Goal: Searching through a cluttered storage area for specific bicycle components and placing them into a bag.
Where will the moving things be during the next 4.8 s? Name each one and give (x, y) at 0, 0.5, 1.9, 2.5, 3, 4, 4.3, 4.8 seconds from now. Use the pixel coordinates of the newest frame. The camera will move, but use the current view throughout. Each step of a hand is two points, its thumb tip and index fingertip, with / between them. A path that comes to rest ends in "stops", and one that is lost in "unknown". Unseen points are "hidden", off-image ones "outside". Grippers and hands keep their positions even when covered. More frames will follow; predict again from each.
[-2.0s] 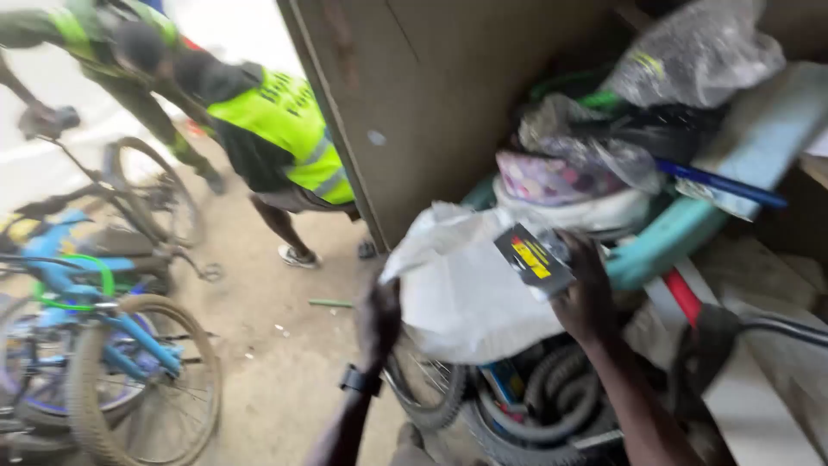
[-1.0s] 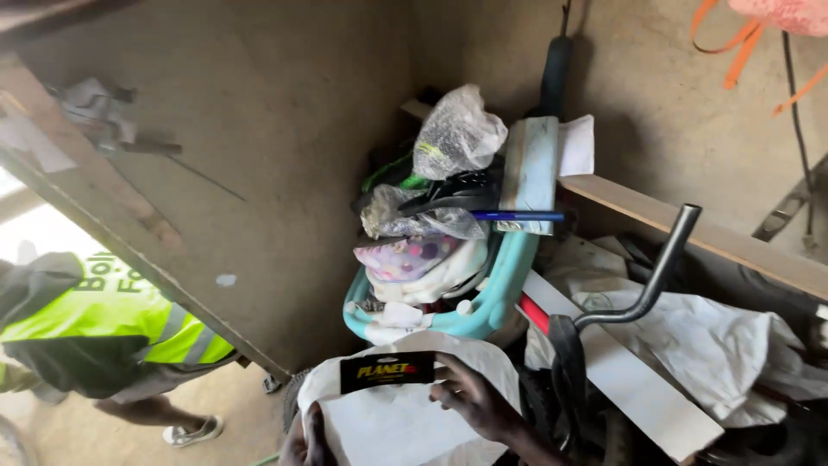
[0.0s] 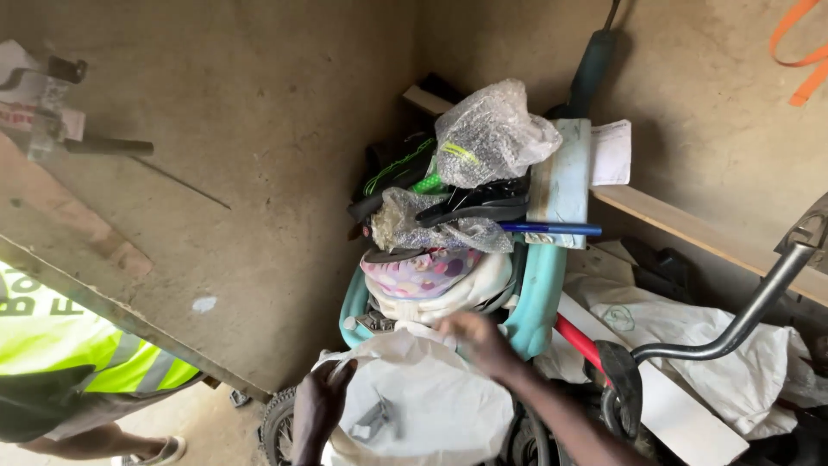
white plastic bag: (420, 401) (390, 392) (357, 403) (393, 400) (368, 392) (405, 370) (394, 372) (370, 403)
bubble-wrapped saddle with yellow mark: (492, 136) (480, 129) (415, 379) (340, 406) (342, 386) (342, 386) (342, 386) hidden
black saddle with white lines: (479, 203) (479, 203) (479, 203) (479, 203) (479, 203) (479, 203) (458, 200) (416, 360)
left hand: (352, 362)/(349, 380) (312, 353)/(325, 372) (303, 394)/(327, 390) (301, 401)/(320, 390) (291, 374)/(285, 387) (349, 371)/(356, 369) (330, 355)/(358, 354) (335, 351)/(359, 360)
right hand: (446, 327)/(441, 338) (467, 194)/(452, 139) (448, 378)/(439, 322) (365, 430)/(369, 381) (406, 343)/(408, 291) (474, 222)/(472, 174) (469, 219)/(460, 176) (424, 340)/(414, 323)

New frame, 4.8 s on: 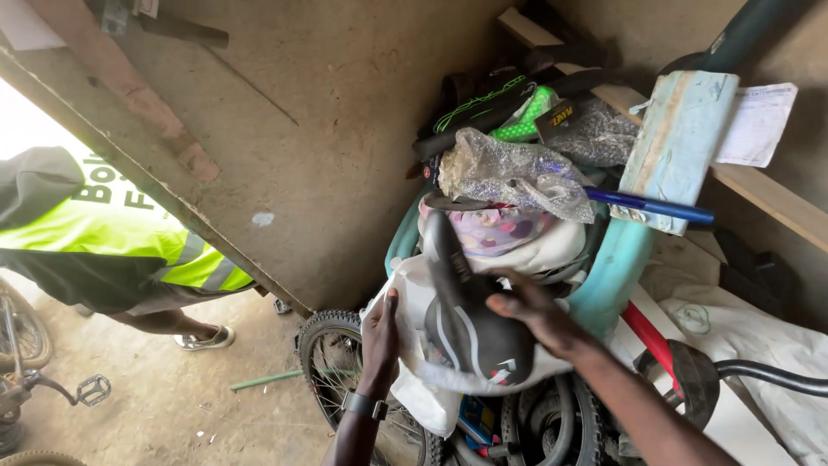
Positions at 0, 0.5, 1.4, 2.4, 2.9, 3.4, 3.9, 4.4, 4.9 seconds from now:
white plastic bag: (420, 349) (452, 366) (469, 346) (460, 340) (451, 362) (455, 349) (444, 343) (452, 340) (442, 362)
black saddle with white lines: (472, 317) (446, 385) (438, 340) stops
packet of green grips: (533, 116) (533, 116) (533, 116) (545, 186) (453, 340) (408, 372) stops
bubble-wrapped blue bicycle fork: (537, 181) (537, 181) (524, 173) (497, 172) (497, 172) (508, 162) (484, 160) (517, 145) (487, 227)
left hand: (392, 291)/(415, 305) (363, 315)/(381, 301) (381, 304)/(390, 336) (376, 298)/(389, 322) (372, 320)/(385, 330) (352, 320)/(371, 325) (344, 320)/(364, 325) (355, 312)/(376, 323) (340, 336)/(351, 328)
right hand: (491, 301)/(479, 279) (440, 375)/(462, 343) (563, 173)/(562, 165) (590, 114)/(579, 116) (487, 298)/(475, 300) (513, 187)/(525, 162) (511, 201)/(506, 156) (585, 186)/(600, 186) (557, 288)/(584, 304)

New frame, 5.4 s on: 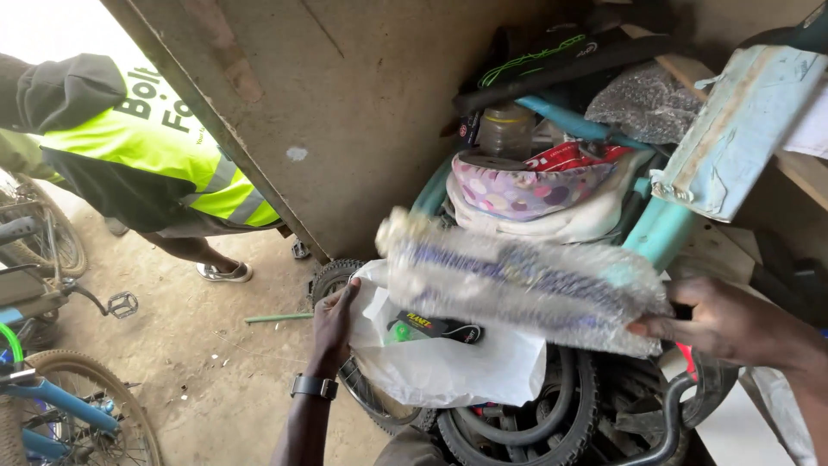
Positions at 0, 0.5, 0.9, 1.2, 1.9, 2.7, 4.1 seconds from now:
white plastic bag: (446, 356) (473, 330) (468, 333) (448, 332) (479, 311) (467, 296) (476, 295)
bubble-wrapped blue bicycle fork: (524, 282) (456, 328) (409, 290) (390, 296) stops
red packet with white lettering: (569, 157) (569, 157) (569, 157) (569, 157) (569, 157) (542, 157) (508, 238)
left hand: (357, 280)/(360, 306) (392, 288)/(400, 312) (384, 286)/(393, 303) (360, 281)/(369, 286) (395, 296)/(385, 284) (400, 278)/(393, 274) (445, 238)/(453, 229)
right hand: (635, 331)/(651, 333) (468, 339)/(477, 347) (414, 284)/(399, 282) (439, 320)/(439, 297) (535, 167)/(520, 165) (558, 160)/(546, 145) (537, 258)/(514, 217)

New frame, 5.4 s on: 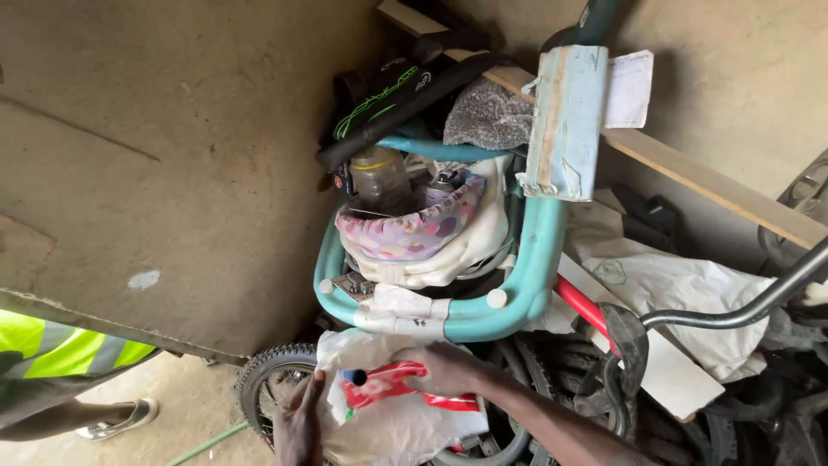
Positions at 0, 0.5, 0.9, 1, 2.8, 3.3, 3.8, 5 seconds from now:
white plastic bag: (395, 408) (391, 379) (389, 360) (388, 356) (423, 362) (444, 333) (474, 291) (487, 300)
red packet with white lettering: (401, 384) (325, 402) (325, 402) (325, 402) hidden hidden hidden hidden
pale lilac spray can: (448, 184) (435, 176) (433, 167) (431, 150) (378, 376) hidden hidden hidden
bubble-wrapped saddle with blue stripe: (489, 116) (489, 116) (489, 116) (489, 116) (489, 116) (488, 101) (479, 111) (480, 142)
right hand: (401, 383)/(389, 364) (427, 175)/(446, 173) (429, 168)/(442, 140) (443, 152)/(451, 121) (471, 220)/(452, 232) (496, 125)/(489, 108) (479, 145)/(483, 116) (512, 150)/(512, 124)

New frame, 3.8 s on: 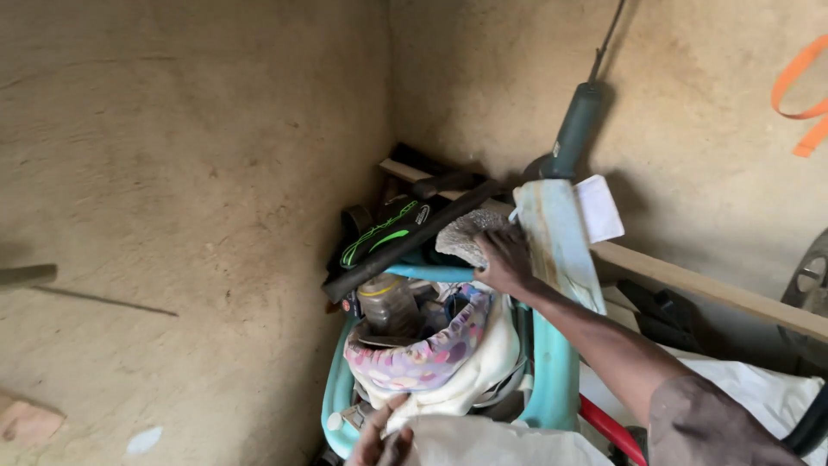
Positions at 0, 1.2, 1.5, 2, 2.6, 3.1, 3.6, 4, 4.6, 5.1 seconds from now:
white plastic bag: (492, 445) (506, 454) outside outside outside outside outside outside outside outside
bubble-wrapped saddle with blue stripe: (474, 237) (474, 282) (511, 365) outside outside outside stops
left hand: (406, 431)/(405, 398) (437, 392)/(428, 354) (416, 440)/(410, 405) outside outside outside outside outside outside outside
right hand: (478, 269)/(478, 244) (509, 294)/(505, 265) (600, 372)/(564, 339) outside outside outside outside outside outside outside

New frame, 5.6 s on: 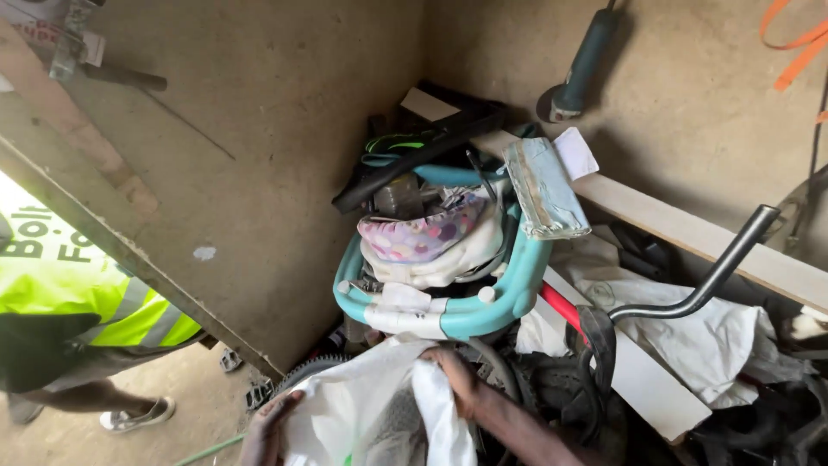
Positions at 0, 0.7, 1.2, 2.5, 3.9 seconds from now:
white plastic bag: (375, 412) (336, 399) (354, 424) (279, 367) (324, 323)
black saddle with green pattern: (396, 142) (396, 142) (396, 142) (396, 142) (428, 105)
left hand: (305, 394)/(315, 392) (300, 359)/(248, 334) (287, 412)/(286, 417) unknown
right hand: (422, 362)/(414, 368) (410, 355)/(403, 350) (438, 339)/(431, 347) (354, 305)/(346, 304) (450, 97)/(455, 84)

